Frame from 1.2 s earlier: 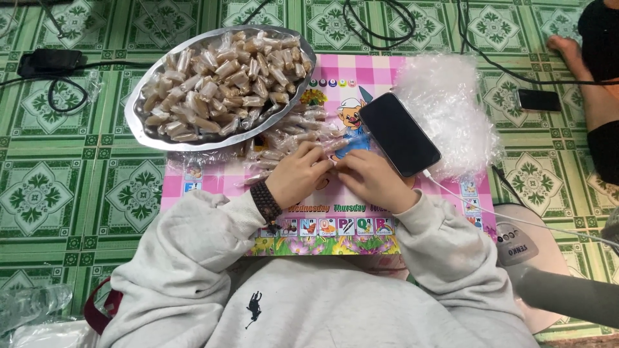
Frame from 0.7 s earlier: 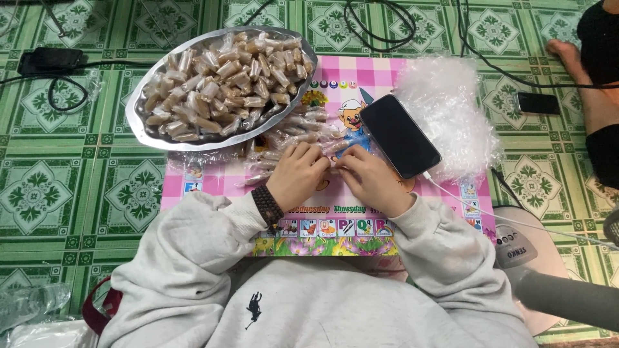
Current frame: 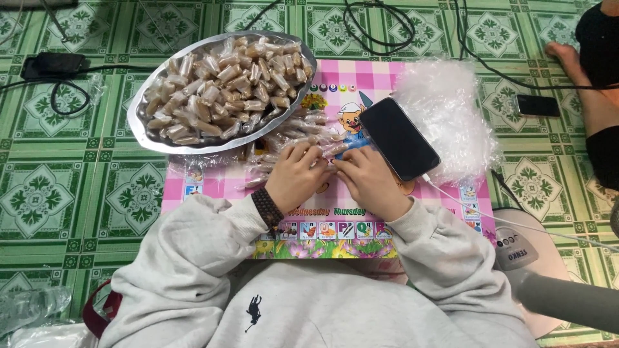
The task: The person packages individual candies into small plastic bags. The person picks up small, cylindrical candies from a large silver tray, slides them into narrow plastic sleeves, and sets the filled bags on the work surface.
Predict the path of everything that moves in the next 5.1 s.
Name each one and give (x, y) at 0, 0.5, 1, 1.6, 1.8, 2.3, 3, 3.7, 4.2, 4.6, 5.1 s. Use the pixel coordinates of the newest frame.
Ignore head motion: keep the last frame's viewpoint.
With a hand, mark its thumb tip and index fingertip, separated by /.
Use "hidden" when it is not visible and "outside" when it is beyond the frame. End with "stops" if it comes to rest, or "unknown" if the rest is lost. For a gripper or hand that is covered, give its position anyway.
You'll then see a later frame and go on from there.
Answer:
left hand: (330, 169)/(322, 164) (323, 163)/(330, 150) (326, 161)/(322, 161) (319, 160)/(327, 156) (324, 179)/(332, 163) (314, 165)/(321, 166) (320, 170)/(325, 168) (308, 166)/(319, 156) (322, 175)/(334, 165) (316, 168)/(324, 167) (315, 169)/(320, 170)
right hand: (335, 172)/(335, 166) (340, 175)/(334, 159) (340, 170)/(333, 160) (338, 171)/(331, 157) (342, 172)/(334, 165) (335, 180)/(326, 165) (341, 175)/(328, 153) (336, 175)/(324, 151) (350, 158)/(342, 183) (341, 173)/(331, 162) (338, 174)/(323, 158)

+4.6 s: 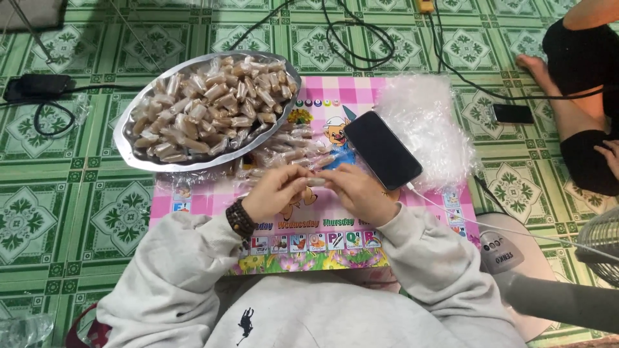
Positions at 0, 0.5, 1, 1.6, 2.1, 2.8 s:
left hand: (304, 181)/(312, 179) (304, 182)/(308, 182) (306, 180)/(311, 170) (282, 152)/(284, 145) (245, 132)/(238, 112) (225, 117)/(220, 113)
right hand: (329, 184)/(318, 175) (326, 186)/(311, 171) (334, 162)/(330, 193) (321, 189)/(321, 189) (323, 191)/(322, 189) (325, 197)/(323, 196)

